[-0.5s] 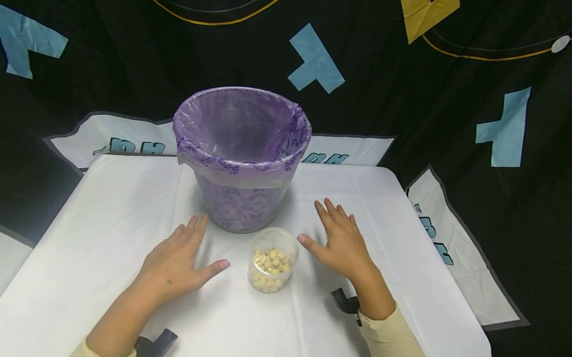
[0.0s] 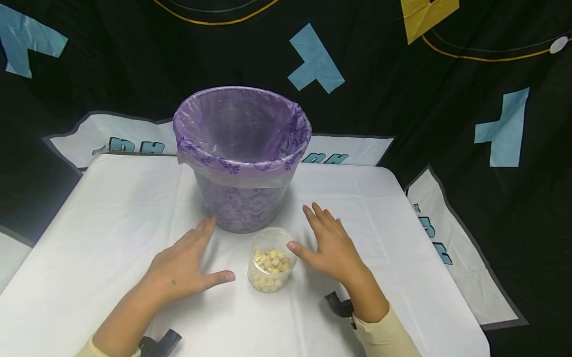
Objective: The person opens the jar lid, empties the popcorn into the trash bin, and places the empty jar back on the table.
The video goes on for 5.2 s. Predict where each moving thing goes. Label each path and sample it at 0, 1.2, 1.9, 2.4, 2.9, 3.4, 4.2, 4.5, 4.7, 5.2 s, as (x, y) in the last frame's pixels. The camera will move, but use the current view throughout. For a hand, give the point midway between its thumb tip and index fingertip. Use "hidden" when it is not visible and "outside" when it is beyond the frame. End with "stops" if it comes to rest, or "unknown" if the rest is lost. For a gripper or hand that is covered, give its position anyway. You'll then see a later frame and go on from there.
left hand: (216, 244) (227, 250) (240, 254) (249, 259) (258, 259) (259, 259) (260, 255) (262, 253) (262, 254) (260, 260)
right hand: (291, 224) (270, 235) unknown

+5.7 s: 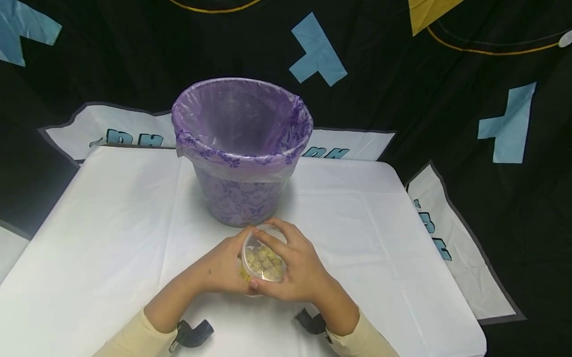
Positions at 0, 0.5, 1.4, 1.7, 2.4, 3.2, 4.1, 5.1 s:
clear plastic jar: (260, 262) (261, 265) (258, 284) (258, 270) (258, 255) (255, 267) (249, 290) (260, 278)
clear round jar lid: (267, 254) (268, 256) (266, 271) (267, 262) (268, 248) (268, 258) (267, 274) (294, 236)
yellow popcorn: (261, 264) (262, 267) (259, 285) (259, 275) (257, 257) (254, 267) (250, 287) (257, 280)
left hand: (259, 262) (262, 260) (259, 281) (256, 266) (255, 248) (257, 259) (253, 282) (255, 272)
right hand: (246, 255) (246, 260) (247, 287) (246, 276) (241, 252) (243, 266) (251, 276) (276, 233)

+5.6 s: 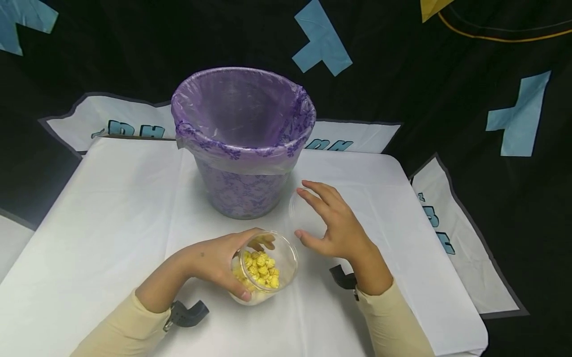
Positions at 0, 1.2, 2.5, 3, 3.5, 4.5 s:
clear round jar lid: (310, 215) (338, 224) (341, 226) stops
right hand: (292, 211) (318, 213) (320, 216) (328, 200) (329, 178) (320, 135)

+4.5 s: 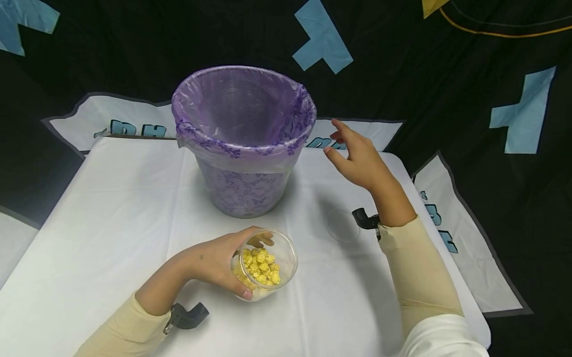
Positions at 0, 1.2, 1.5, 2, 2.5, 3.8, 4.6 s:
clear plastic jar: (264, 266) (256, 264) (248, 260) (221, 245) (183, 228) (118, 109) (151, 67)
yellow popcorn: (260, 269) (251, 267) (244, 264) (219, 250) (183, 235) (116, 129) (137, 87)
left hand: (255, 263) (247, 261) (239, 257) (215, 245) (178, 222) (106, 104) (136, 74)
right hand: (320, 134) (296, 116) stops

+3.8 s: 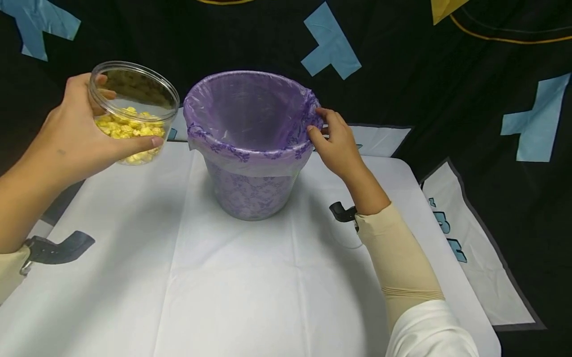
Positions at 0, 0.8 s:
clear plastic jar: (133, 112) (165, 72)
yellow popcorn: (130, 131) (152, 92)
left hand: (122, 108) (152, 79)

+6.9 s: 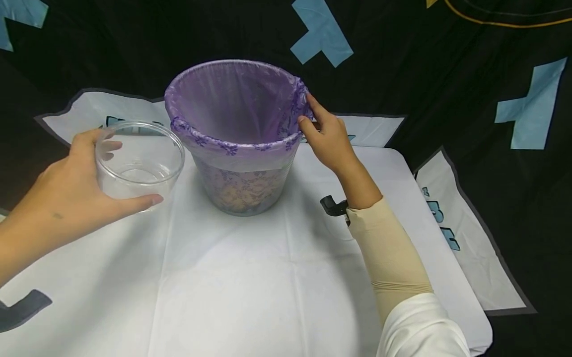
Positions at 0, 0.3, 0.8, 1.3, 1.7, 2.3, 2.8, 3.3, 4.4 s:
clear plastic jar: (139, 166) (161, 180) (191, 198) (213, 217) (230, 226) (247, 238) (253, 247) (259, 255) (261, 255)
left hand: (125, 162) (148, 177) (183, 198) (207, 218) (223, 227) (238, 239) (244, 247) (248, 255) (238, 250)
right hand: (296, 107) (296, 107) (296, 107) (297, 107) (297, 107) (296, 107) (297, 107) (297, 107) (310, 110)

